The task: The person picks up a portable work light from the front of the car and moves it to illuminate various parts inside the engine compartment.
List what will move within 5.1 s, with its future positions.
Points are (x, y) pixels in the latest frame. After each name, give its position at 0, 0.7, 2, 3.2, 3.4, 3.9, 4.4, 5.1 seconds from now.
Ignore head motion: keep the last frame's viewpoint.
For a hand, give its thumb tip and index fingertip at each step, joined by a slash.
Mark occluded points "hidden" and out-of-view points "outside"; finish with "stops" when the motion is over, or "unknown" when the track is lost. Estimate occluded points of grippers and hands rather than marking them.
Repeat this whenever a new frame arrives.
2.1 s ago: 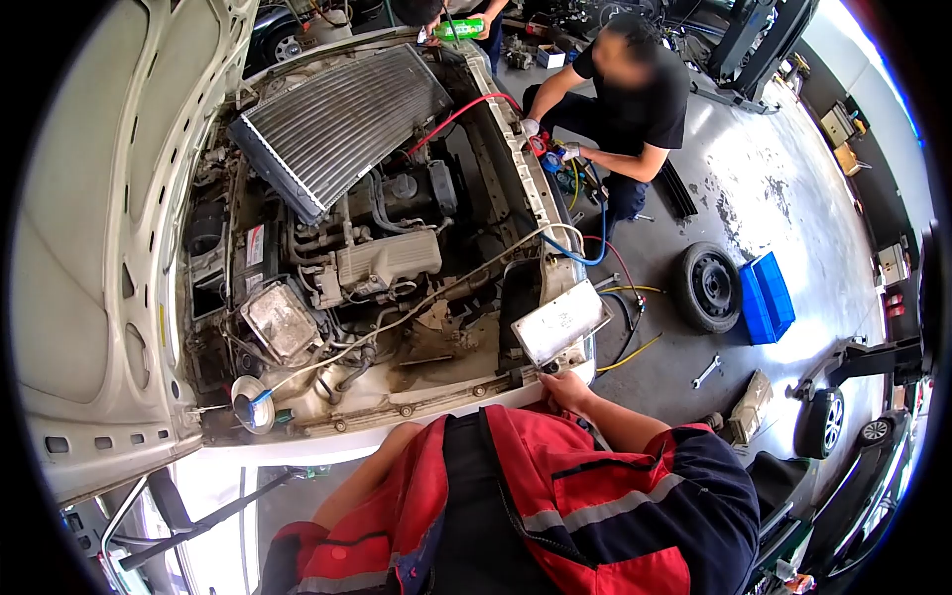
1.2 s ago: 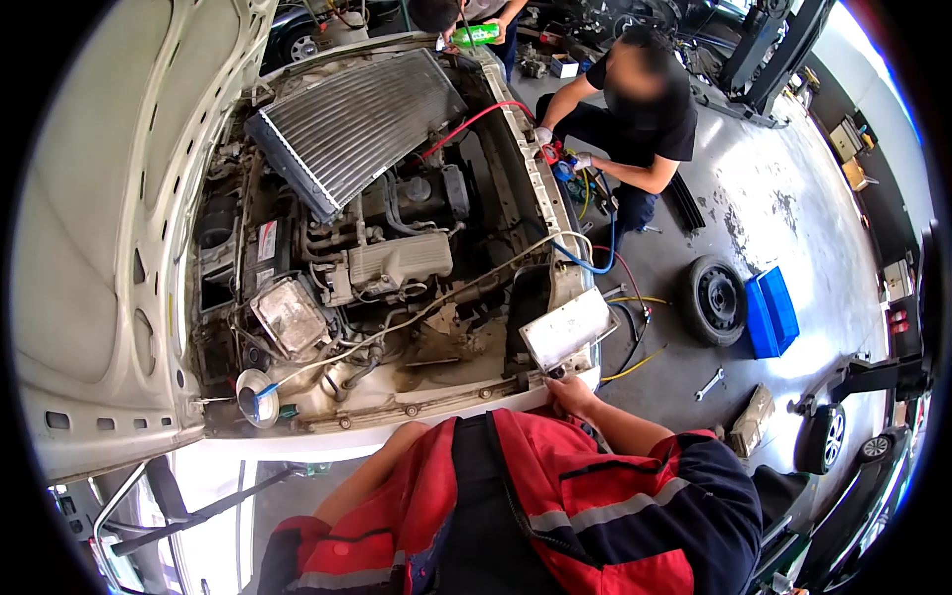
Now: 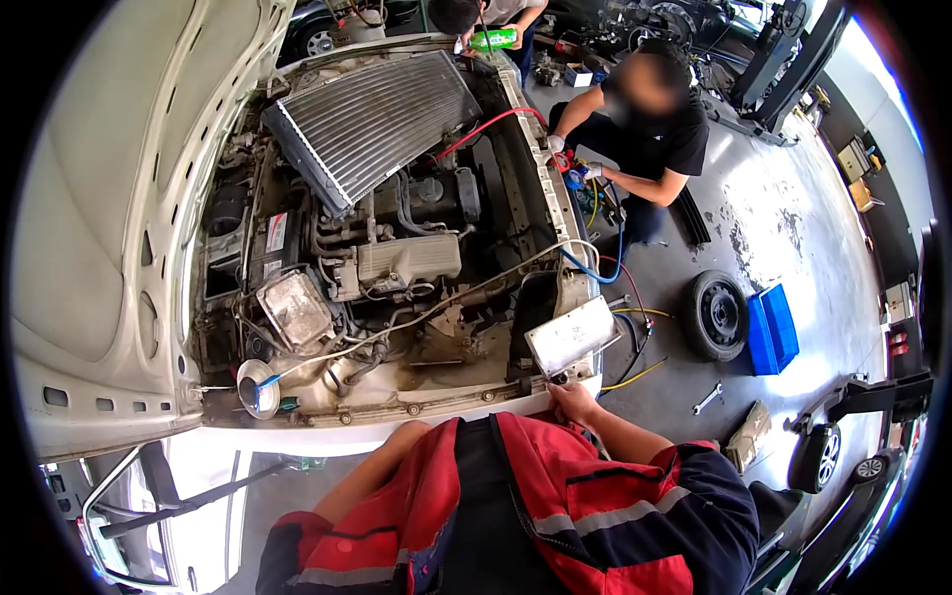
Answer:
left hand: (441, 438)/(442, 445) (443, 439)/(443, 445) (444, 437)/(447, 445) (427, 412)/(417, 427) (420, 411)/(411, 430) stops
right hand: (551, 385)/(553, 408) (551, 384)/(553, 408) (528, 393)/(538, 403) (502, 405)/(515, 410) stops

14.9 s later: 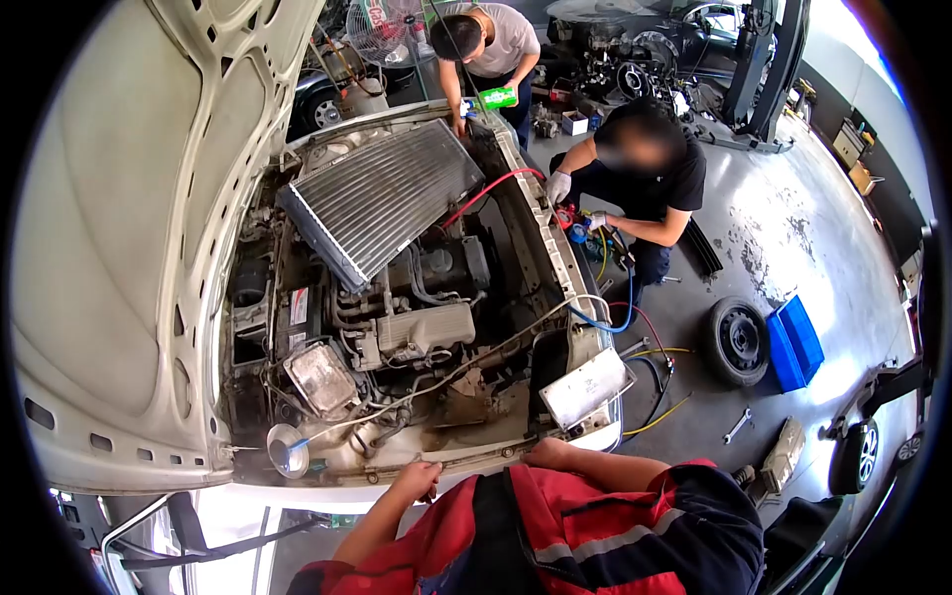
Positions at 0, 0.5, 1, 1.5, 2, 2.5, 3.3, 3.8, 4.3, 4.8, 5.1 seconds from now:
left hand: (441, 464)/(437, 480) (440, 465)/(436, 481) (441, 465)/(437, 481) (440, 464)/(436, 481) (440, 467)/(436, 482) (385, 472)/(380, 471) (378, 457)/(372, 456) stops
right hand: (524, 460)/(531, 462) (522, 460)/(533, 464) (522, 459)/(533, 464) (522, 456)/(534, 463) (523, 455)/(538, 473) (614, 430)/(617, 428) (604, 406)/(613, 411) stops

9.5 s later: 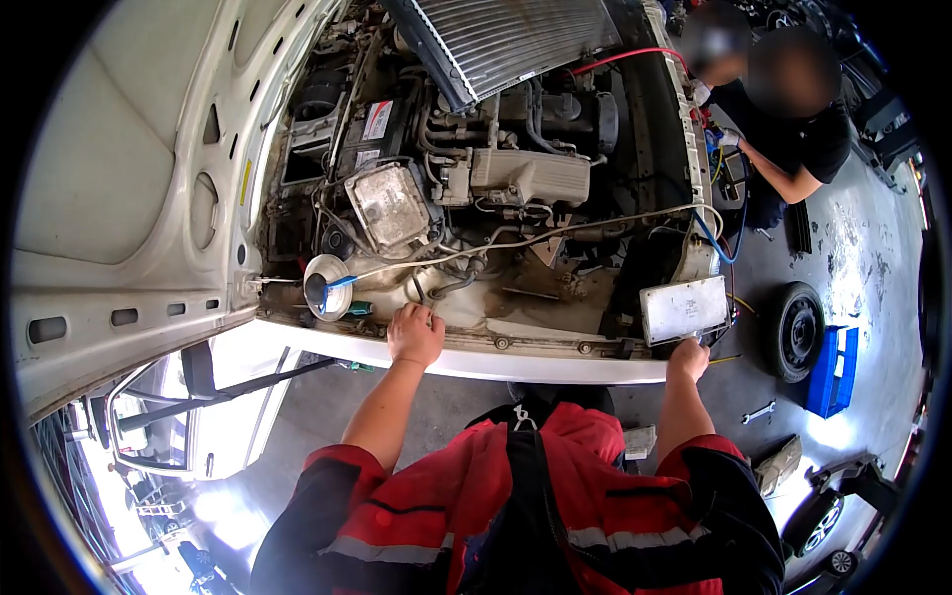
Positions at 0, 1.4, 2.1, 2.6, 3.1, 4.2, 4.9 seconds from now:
flat white rectangular metal box: (684, 309) (684, 309) (684, 309) (684, 309) (682, 306) (637, 414) (629, 411)
left hand: (434, 316)/(428, 318) (436, 316)/(431, 318) (435, 316)/(430, 319) (440, 330)/(429, 317) (528, 426)/(523, 417) (590, 462)/(574, 437) (574, 451)/(565, 429)
right hand: (698, 340)/(697, 346) (696, 340)/(699, 347) (695, 339)/(698, 346) (681, 344)/(686, 343) (716, 302)/(712, 310) (707, 392)/(677, 353) (680, 394)/(693, 324)

